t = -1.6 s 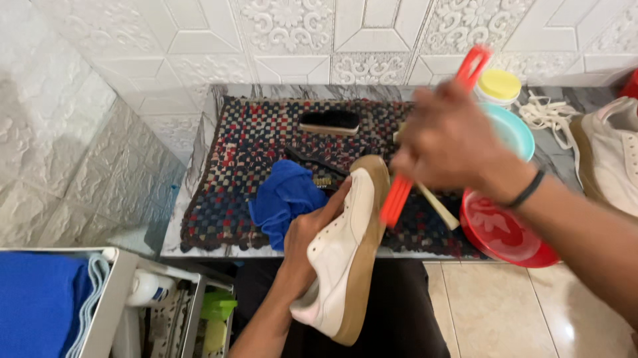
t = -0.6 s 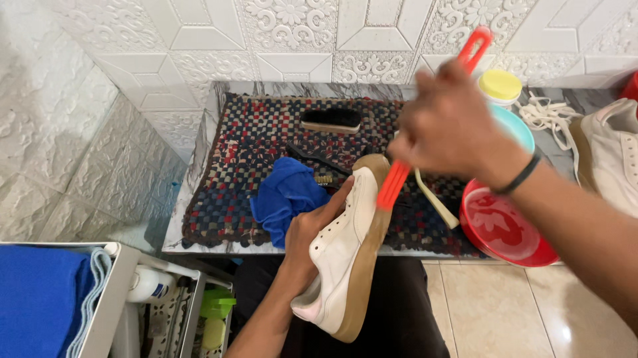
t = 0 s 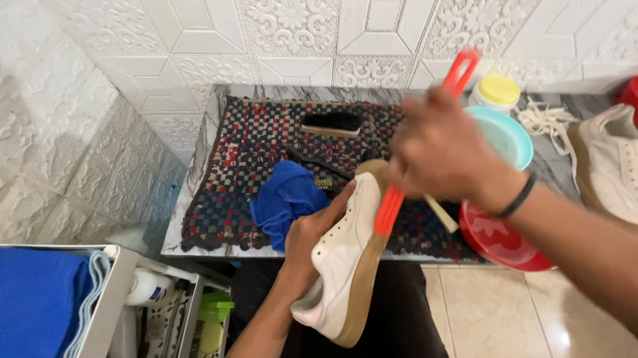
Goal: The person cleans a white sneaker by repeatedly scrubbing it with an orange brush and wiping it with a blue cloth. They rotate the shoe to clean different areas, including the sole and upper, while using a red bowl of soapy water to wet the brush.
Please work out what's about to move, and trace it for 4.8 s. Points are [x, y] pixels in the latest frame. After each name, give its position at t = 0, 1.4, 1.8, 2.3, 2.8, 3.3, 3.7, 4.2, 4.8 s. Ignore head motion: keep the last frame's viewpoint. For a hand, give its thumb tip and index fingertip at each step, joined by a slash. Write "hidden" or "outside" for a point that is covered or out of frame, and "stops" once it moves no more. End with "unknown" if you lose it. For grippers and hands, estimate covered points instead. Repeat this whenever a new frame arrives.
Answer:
long orange brush: [424, 144] [447, 118] [431, 150] [432, 145] [414, 178] [435, 144] [433, 139] [409, 180] [404, 198]
right hand: [398, 153]/[425, 164] [423, 122]/[443, 129] [407, 152]/[423, 161] [404, 152]/[424, 159] [386, 178]/[398, 189] [406, 145]/[424, 150] [405, 144]/[421, 148] [387, 184]/[398, 190] [375, 206]/[390, 205]

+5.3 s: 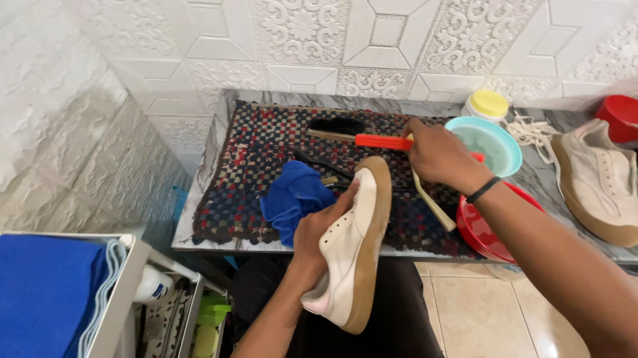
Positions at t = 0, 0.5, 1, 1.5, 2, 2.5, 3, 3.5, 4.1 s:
long orange brush: [418, 147] [404, 162] [404, 162] [404, 162] [404, 162] [404, 162] [404, 162] [404, 162] [396, 156]
crumpled blue cloth: [296, 200] [293, 201] [361, 80] [383, 173] [373, 248] [375, 207] [378, 168] [291, 142] [272, 165]
right hand: [413, 148]/[408, 137] [299, 185]/[303, 171] [418, 80]/[416, 60] [402, 163]/[382, 139] [382, 279]/[360, 248] [378, 197]/[373, 175] [341, 161]/[342, 162] [303, 99]/[309, 93] [388, 159]/[400, 157]

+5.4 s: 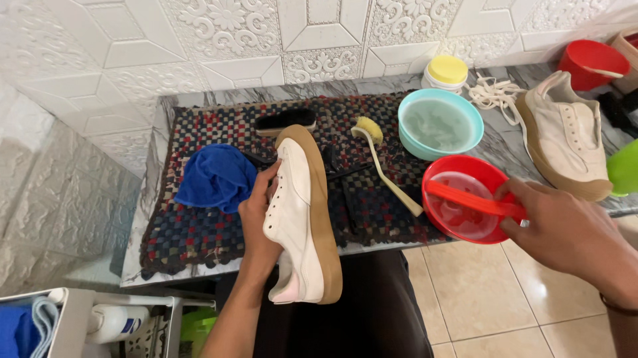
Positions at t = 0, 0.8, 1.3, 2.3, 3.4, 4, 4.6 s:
long orange brush: [483, 204] [488, 172] [361, 106] [343, 104] [317, 179] [332, 150] [348, 117]
right hand: [505, 223]/[504, 200] [501, 186]/[491, 161] [334, 121]/[360, 124] [325, 122]/[339, 119] [301, 198]/[311, 190] [308, 165]/[330, 166] [329, 132]/[343, 130]

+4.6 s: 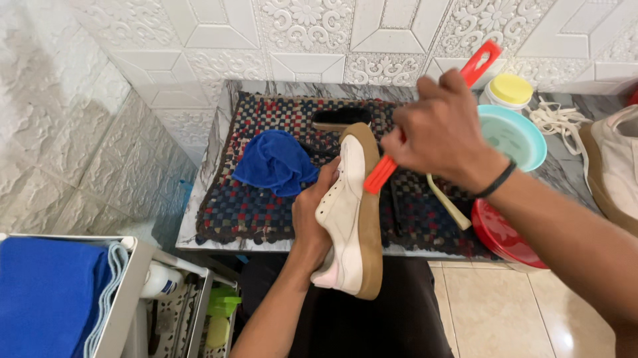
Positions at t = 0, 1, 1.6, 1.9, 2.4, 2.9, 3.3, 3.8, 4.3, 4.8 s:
white sneaker with tan sole: [350, 212] [351, 211] [351, 213] [349, 212] [353, 211] [349, 214] [351, 211] [352, 212] [358, 217] [361, 222]
long orange brush: [431, 118] [442, 120] [416, 175] [409, 192] [443, 135] [416, 196] [428, 171] [443, 116] [412, 161] [412, 161]
crumpled blue cloth: [274, 162] [274, 162] [274, 162] [274, 162] [274, 162] [274, 162] [274, 162] [274, 162] [274, 162] [270, 144]
right hand: [400, 132]/[413, 132] [411, 126]/[422, 130] [387, 183]/[393, 182] [381, 198]/[391, 199] [410, 142]/[421, 144] [386, 201]/[397, 200] [399, 172]/[408, 171] [428, 102]/[427, 113] [341, 106]/[342, 94] [271, 117]/[281, 107]

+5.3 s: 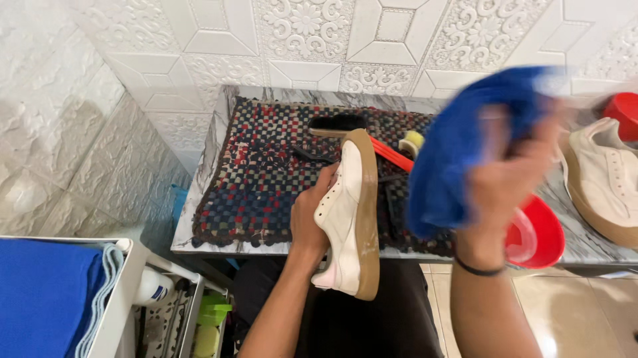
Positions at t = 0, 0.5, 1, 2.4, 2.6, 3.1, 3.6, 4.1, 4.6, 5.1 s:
long orange brush: [404, 163] [404, 163] [404, 163] [408, 165] [406, 164] [419, 140] [525, 173] [522, 177] stops
crumpled blue cloth: [469, 144] [364, 247] [369, 268] [264, 173] stops
left hand: [343, 186]/[341, 169] [344, 190]/[340, 171] [341, 187]/[338, 174] [337, 180]/[340, 177] [312, 208]/[315, 193] [363, 279]/[349, 284] [361, 271]/[345, 278] [359, 271]/[341, 282] [353, 263]/[324, 283] [350, 249]/[316, 279]
right hand: [496, 107]/[547, 82] [367, 256]/[378, 247] [361, 269]/[359, 250] [404, 168]/[400, 149] [401, 171]/[398, 150] [413, 143]/[409, 118] [518, 165]/[521, 157] [521, 173]/[515, 172] [520, 181]/[516, 169] [516, 179]/[515, 166]

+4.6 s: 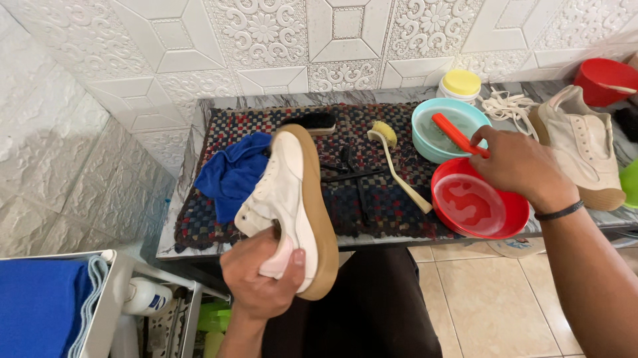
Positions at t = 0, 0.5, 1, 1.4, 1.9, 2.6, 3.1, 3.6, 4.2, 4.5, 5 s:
white sneaker with tan sole: [289, 210] [304, 216] [301, 214] [309, 211] [306, 217] [315, 221] [318, 221] [317, 221] [314, 209] [312, 201] [310, 199]
long orange brush: [480, 152] [479, 154] [494, 154] [509, 215] [510, 204] [389, 182] [357, 192] [358, 180] [363, 184] [361, 176] [347, 206]
left hand: [300, 248]/[278, 270] [304, 237]/[274, 267] [296, 234]/[268, 264] [307, 231]/[277, 259] [312, 238]/[282, 270] [324, 261]/[297, 290] [330, 264]/[306, 289] [334, 262]/[310, 287] [322, 243]/[303, 271] [317, 236]/[295, 262] [319, 235]/[297, 259]
right hand: [476, 157]/[474, 146] [473, 155]/[474, 144] [497, 166]/[493, 148] [520, 231]/[523, 212] [522, 223]/[514, 188] [367, 176]/[390, 185] [340, 204]/[358, 201] [345, 184]/[363, 186] [345, 187]/[359, 188] [340, 179]/[357, 181] [333, 211]/[350, 211]

